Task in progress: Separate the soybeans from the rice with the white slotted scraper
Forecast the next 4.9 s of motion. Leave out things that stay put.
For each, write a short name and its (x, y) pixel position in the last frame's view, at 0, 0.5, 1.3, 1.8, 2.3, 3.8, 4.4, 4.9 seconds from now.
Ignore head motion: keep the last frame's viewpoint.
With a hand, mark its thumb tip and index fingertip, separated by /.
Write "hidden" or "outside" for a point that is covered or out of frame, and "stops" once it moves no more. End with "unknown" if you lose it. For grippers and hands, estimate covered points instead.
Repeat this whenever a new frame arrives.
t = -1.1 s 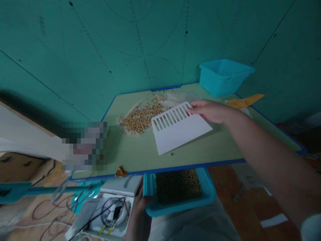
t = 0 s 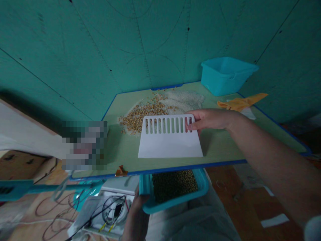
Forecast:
white slotted scraper: (170, 137) (180, 116) (154, 119) (143, 132) (148, 132) (146, 143) (145, 140) (138, 142)
teal plastic tub of beans: (174, 188) (170, 188) (169, 188) (172, 187) (163, 188) (160, 188) (160, 189) (163, 188)
left hand: (147, 194)/(147, 176) (145, 194)/(144, 180) (146, 195)/(144, 177) (149, 193)/(147, 177) (140, 195)/(139, 180) (135, 197)/(135, 179) (135, 196)/(136, 180) (139, 193)/(140, 178)
right hand: (188, 132)/(180, 129) (191, 111)/(187, 107) (174, 118)/(173, 114) (165, 128)/(159, 129) (170, 127)/(167, 127) (168, 133)/(165, 133) (169, 131)/(167, 130) (161, 131)/(157, 132)

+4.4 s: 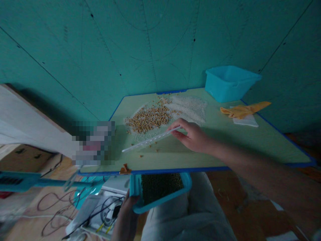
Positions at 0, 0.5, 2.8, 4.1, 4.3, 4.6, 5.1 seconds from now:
white slotted scraper: (150, 140) (144, 141) (163, 148) (191, 108) (190, 110) (190, 108) (187, 111)
teal plastic tub of beans: (161, 189) (164, 189) (168, 193) stops
left hand: (137, 194)/(138, 179) (141, 192)/(142, 177) (145, 202)/(142, 190) (143, 198)/(137, 195) (142, 199)/(134, 195) (144, 198)/(142, 188) (145, 197)/(145, 186)
right hand: (172, 133)/(171, 132) (165, 133)/(162, 134) (176, 143)/(176, 138) (203, 98)/(204, 100) (202, 100)/(202, 100) (202, 99)/(204, 101) (200, 102)/(201, 102)

